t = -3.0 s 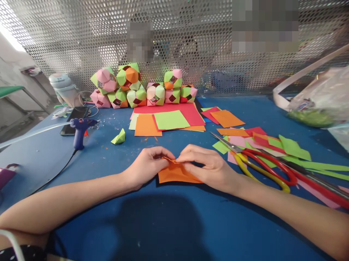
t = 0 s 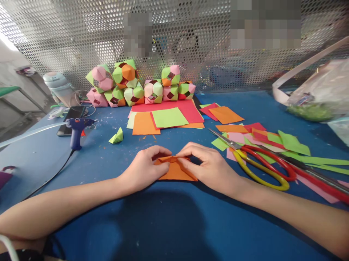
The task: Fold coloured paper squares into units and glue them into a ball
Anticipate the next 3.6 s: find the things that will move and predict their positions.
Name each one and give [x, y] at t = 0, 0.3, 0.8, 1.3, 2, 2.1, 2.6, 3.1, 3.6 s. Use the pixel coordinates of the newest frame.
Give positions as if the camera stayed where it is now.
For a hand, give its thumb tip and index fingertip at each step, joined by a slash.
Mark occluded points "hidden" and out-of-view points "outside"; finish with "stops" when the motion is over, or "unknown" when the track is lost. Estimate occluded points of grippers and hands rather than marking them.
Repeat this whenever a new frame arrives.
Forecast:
orange paper square: [174, 170] [174, 168] [174, 169] [174, 169] [172, 171] [171, 171] [172, 161] [171, 156] [168, 157]
left hand: [166, 164]/[173, 157] [166, 157]/[174, 158] [163, 159]/[172, 158] [166, 159]/[174, 160] [169, 159]/[174, 162] [168, 160]/[173, 163] [165, 155]/[160, 156] [167, 151]/[159, 152] [166, 153]/[159, 147]
right hand: [181, 157]/[177, 161] [181, 157]/[179, 161] [181, 158]/[178, 162] [182, 157]/[178, 161] [179, 157]/[176, 163] [179, 157]/[177, 164] [181, 152]/[178, 153] [175, 150]/[179, 154] [174, 148]/[182, 154]

